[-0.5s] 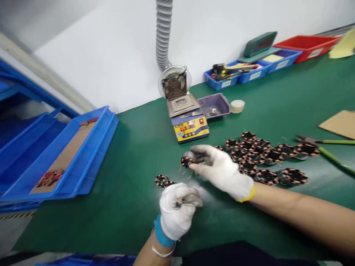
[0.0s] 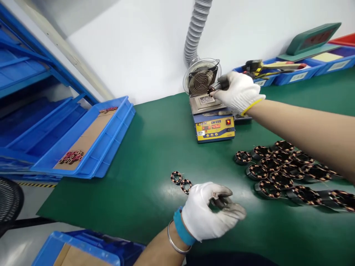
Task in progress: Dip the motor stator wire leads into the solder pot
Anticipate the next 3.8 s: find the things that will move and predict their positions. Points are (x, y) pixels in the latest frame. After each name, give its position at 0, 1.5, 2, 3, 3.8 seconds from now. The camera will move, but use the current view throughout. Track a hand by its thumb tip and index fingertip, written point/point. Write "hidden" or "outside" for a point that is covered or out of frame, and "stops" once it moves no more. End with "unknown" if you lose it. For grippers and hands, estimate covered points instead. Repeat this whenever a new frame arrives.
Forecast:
copper-wound motor stator: (215, 89) (194, 155) (208, 160) (204, 98) (209, 88)
left hand: (238, 209)/(232, 201) (202, 164)/(194, 156) (209, 169)/(199, 160) (219, 178)/(209, 169) (223, 180)/(210, 170)
right hand: (211, 92)/(219, 82) (191, 162)/(189, 145) (202, 159)/(206, 152) (200, 102)/(204, 94) (207, 96)/(211, 86)

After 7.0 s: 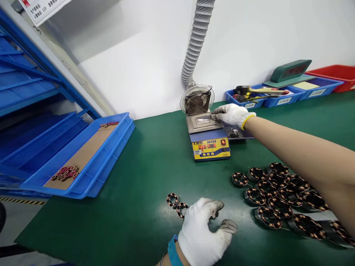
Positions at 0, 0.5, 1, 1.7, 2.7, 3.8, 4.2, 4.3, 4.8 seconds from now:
thin metal scraper blade: (207, 116) (205, 115) (206, 115) (211, 119) (198, 120) (213, 123) (245, 123) (245, 127) (205, 133)
left hand: (229, 224)/(224, 208) (231, 227)/(223, 209) (234, 231)/(225, 210) (243, 240)/(229, 215) (238, 242)/(229, 216) (237, 242)/(228, 218) (238, 240)/(226, 215) (237, 239)/(226, 215) (168, 179)/(166, 171)
right hand: (215, 117)/(213, 114) (212, 114)/(211, 112) (214, 116)/(213, 112) (216, 115)/(217, 114) (198, 114)/(201, 113) (217, 122)/(214, 121) (244, 125)/(242, 123) (250, 128)/(246, 125) (212, 140)/(211, 133)

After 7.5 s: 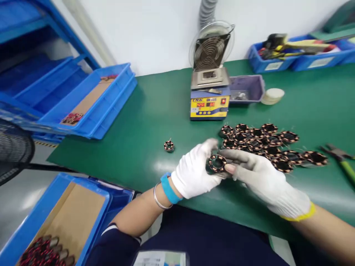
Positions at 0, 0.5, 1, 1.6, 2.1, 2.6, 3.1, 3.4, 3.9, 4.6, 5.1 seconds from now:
copper-wound motor stator: (216, 164) (228, 156) (235, 152) (214, 147) (227, 153) (232, 151) (229, 149) (230, 149) (229, 127) (216, 57) (216, 54)
left hand: (226, 170)/(221, 153) (229, 164)/(232, 153) (215, 142)/(219, 154) (245, 173)/(236, 157) (255, 174)/(235, 170) (244, 179)/(228, 169) (210, 143)/(207, 153) (230, 153)/(216, 162) (228, 160)/(221, 170) (215, 134)/(213, 147) (210, 130)/(202, 134)
right hand: (218, 163)/(212, 152) (228, 160)/(235, 151) (234, 151)/(239, 146) (231, 150)/(225, 137) (235, 151)/(226, 141) (240, 150)/(230, 142) (232, 153)/(234, 140) (231, 154)/(235, 139) (228, 128)/(234, 115) (211, 62)/(226, 65) (212, 62)/(221, 50)

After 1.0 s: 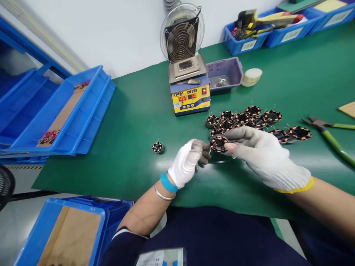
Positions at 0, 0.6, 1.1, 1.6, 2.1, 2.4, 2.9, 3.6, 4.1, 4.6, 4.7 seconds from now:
copper-wound motor stator: (219, 144) (200, 142) (213, 145) (216, 143) (215, 141) (215, 141) (210, 118) (185, 47) (185, 44) (168, 124) (170, 124)
left hand: (195, 139)/(205, 148) (230, 165)/(221, 149) (240, 164)/(222, 162) (230, 171)/(216, 162) (191, 141)/(192, 150) (212, 148)/(202, 159) (212, 155)/(207, 166) (193, 132)/(196, 144) (187, 128)/(184, 131) (171, 126)/(165, 120) (172, 128)/(165, 120)
right hand: (217, 144)/(223, 136) (215, 143)/(208, 130) (219, 144)/(210, 133) (221, 142)/(213, 134) (216, 146)/(217, 131) (215, 147)/(218, 130) (208, 121)/(213, 106) (181, 53)/(197, 54) (181, 53)/(189, 39) (163, 126)/(170, 116) (161, 115)/(174, 125)

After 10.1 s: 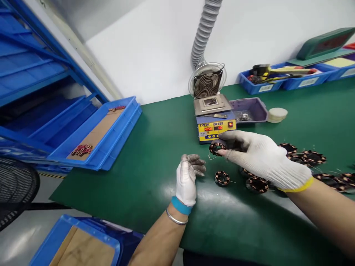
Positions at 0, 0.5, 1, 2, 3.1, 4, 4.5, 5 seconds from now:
copper-wound motor stator: (217, 148) (205, 152) (205, 151) (211, 91) (199, 157) (215, 97) (219, 92) (221, 88)
left hand: (185, 155)/(198, 158) (187, 153)/(188, 166) (189, 162)/(190, 171) (209, 171)/(212, 170) (198, 163)/(195, 149) (206, 162)/(199, 150) stops
right hand: (218, 150)/(219, 138) (207, 154)/(208, 145) (206, 154)/(207, 143) (212, 98)/(213, 91) (192, 156)/(199, 155) (214, 99)/(216, 95) (215, 93)/(224, 94) (215, 91)/(227, 91)

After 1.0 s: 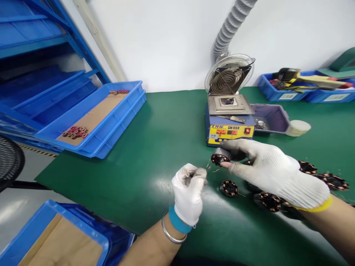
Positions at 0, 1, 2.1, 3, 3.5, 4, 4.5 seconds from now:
copper-wound motor stator: (220, 157) (235, 88) (212, 163) (238, 96) (244, 91) (247, 87) (244, 95)
left hand: (203, 169)/(201, 179) (223, 182)/(227, 182) (209, 170)/(206, 152) (214, 167)/(207, 153) stops
right hand: (220, 161)/(220, 148) (233, 97)/(234, 89) (206, 162)/(210, 160) (235, 98)/(237, 94) (238, 91)/(246, 94) (239, 89)/(251, 92) (236, 96)/(245, 97)

